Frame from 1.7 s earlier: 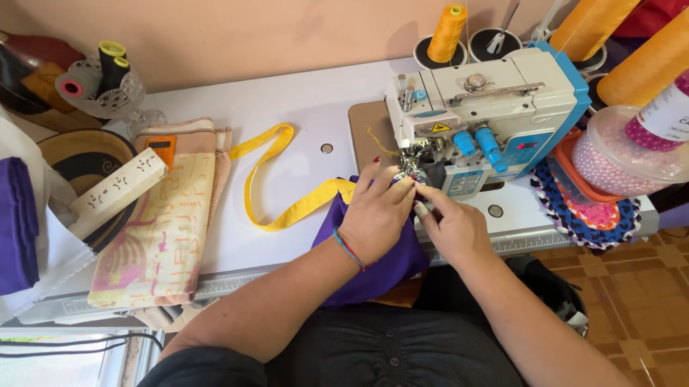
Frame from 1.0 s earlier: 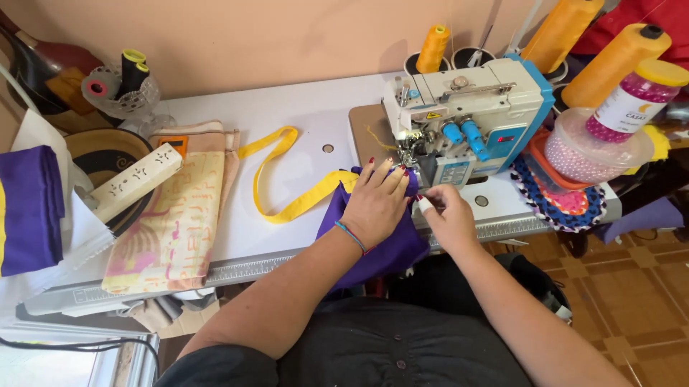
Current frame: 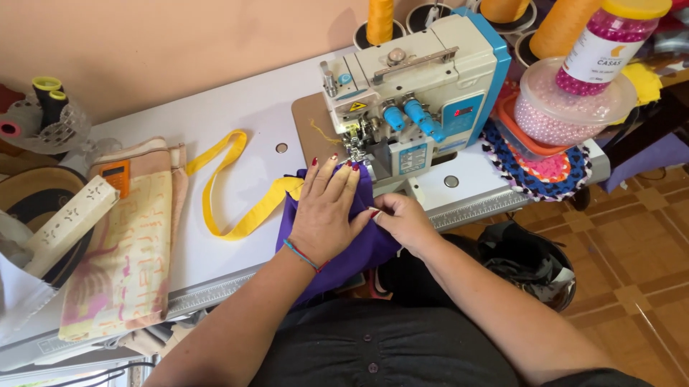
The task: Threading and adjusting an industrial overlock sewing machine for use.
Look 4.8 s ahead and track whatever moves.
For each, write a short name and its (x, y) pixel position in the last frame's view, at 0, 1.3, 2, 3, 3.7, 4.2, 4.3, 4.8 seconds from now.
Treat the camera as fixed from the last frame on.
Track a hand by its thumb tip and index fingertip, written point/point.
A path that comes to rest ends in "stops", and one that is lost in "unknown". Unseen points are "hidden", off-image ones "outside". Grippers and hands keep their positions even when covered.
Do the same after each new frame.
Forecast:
left hand: (373, 211)/(356, 170) (370, 225)/(356, 173) (373, 224)/(356, 171) (367, 224)/(356, 170) (368, 228)/(356, 167) (361, 227)/(354, 166) (361, 228)/(356, 167) (355, 226)/(358, 168)

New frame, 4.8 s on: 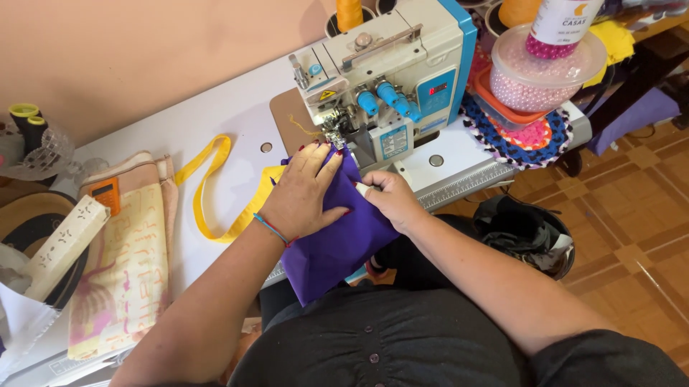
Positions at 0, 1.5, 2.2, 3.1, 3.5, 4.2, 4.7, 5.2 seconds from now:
purple fabric piece with yellow strap: (334, 228) (334, 223) (331, 219) (327, 206) (328, 202) (328, 199) (325, 203) (308, 220)
left hand: (344, 213)/(340, 155) (350, 199)/(327, 161) (350, 205)/(326, 158) (344, 203)/(325, 159) (344, 200)/(324, 156) (343, 196)/(323, 153) (339, 196)/(321, 155) (333, 208)/(318, 159)
right hand: (361, 195)/(356, 190) (362, 200)/(357, 200) (361, 200)/(363, 205) (365, 199)/(375, 204) (365, 196)/(372, 203) (365, 196)/(368, 202) (362, 191)/(367, 197) (329, 176)/(317, 160)

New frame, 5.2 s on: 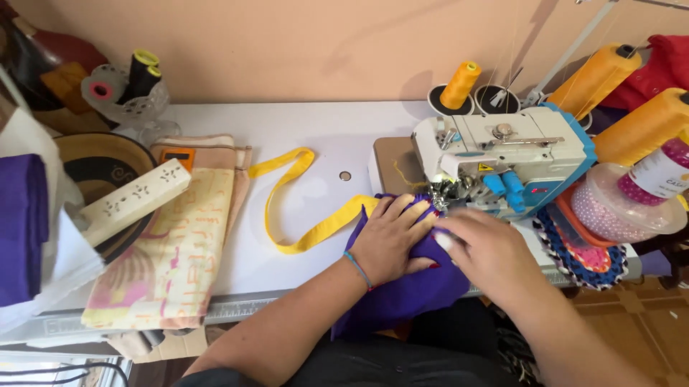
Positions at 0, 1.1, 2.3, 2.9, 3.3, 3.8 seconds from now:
purple fabric piece with yellow strap: (404, 271) (400, 281) (414, 278) (416, 274) (420, 267) (416, 265)
yellow thread tail: (405, 176) hidden (444, 212) (455, 225) (451, 226) (458, 228)
left hand: (433, 268)/(437, 219) (431, 273)/(432, 224) (434, 269)/(436, 218) (440, 269)/(439, 214) (445, 268)/(439, 209) (446, 265)/(439, 208)
right hand: (442, 239)/(435, 220) (407, 188)/(409, 191) (458, 228)/(451, 221) (473, 240)/(465, 233) (468, 244)/(464, 240) (480, 242)/(474, 240)

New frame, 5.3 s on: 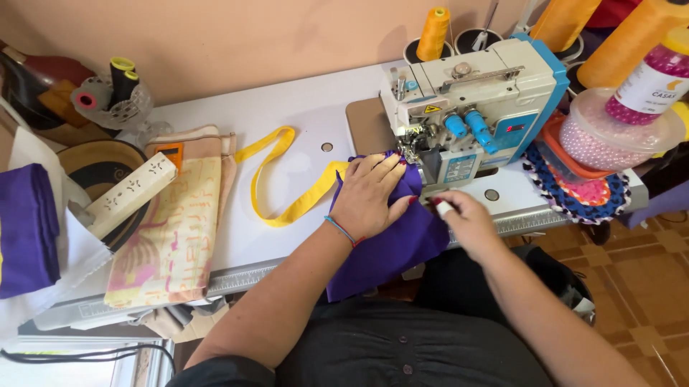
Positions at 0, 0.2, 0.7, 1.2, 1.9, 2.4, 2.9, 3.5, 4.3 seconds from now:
purple fabric piece with yellow strap: (388, 234) (389, 233) (389, 233) (385, 227) (383, 227) (382, 228) (382, 225) (384, 222) (386, 216)
left hand: (412, 199)/(403, 166) (407, 202)/(405, 173) (421, 207)/(406, 205) (399, 192)/(405, 168) (398, 195)/(401, 169) (397, 196)/(398, 170) (399, 196)/(400, 169) (401, 194)/(401, 165) (403, 199)/(411, 176)
right hand: (447, 206)/(438, 196) (439, 207)/(432, 195) (417, 225)/(417, 222) (414, 228)/(422, 234) (412, 229)/(417, 235) (414, 228)/(417, 234) (414, 226)/(417, 232) (413, 221)/(419, 229) (414, 220)/(420, 227)

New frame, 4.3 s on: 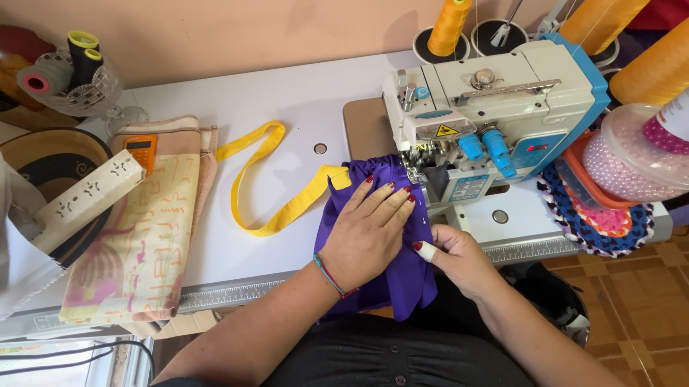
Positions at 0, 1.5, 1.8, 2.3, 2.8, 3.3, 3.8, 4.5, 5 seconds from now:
right hand: (413, 246)/(420, 254) (417, 243)/(419, 248) (415, 242)/(416, 247) (409, 256)/(404, 246) stops

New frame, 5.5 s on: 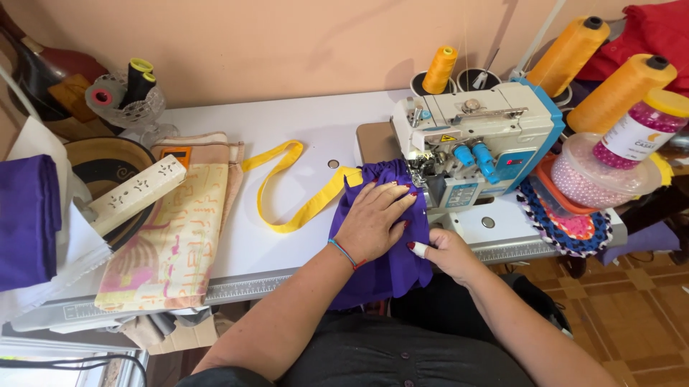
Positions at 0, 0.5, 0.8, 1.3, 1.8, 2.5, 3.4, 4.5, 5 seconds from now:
purple fabric piece with yellow strap: (383, 236) (385, 236) (375, 235) (358, 233) (355, 236) (357, 244) (363, 237) (372, 234) (370, 237)
left hand: (403, 224)/(413, 196) (411, 223)/(408, 191) (393, 216)/(398, 190) (368, 199)/(375, 189) (376, 170)/(365, 154) (380, 176)/(382, 174) (383, 168)/(382, 168) (389, 158)/(386, 157) (384, 158)/(382, 158)
right hand: (410, 250)/(406, 246) (410, 249)/(404, 241) (407, 252)/(406, 249) (412, 256)/(409, 252) (413, 258)/(407, 251) (413, 254)/(408, 249) (415, 256)/(412, 251) (447, 214)/(445, 218) (446, 215)/(443, 222)

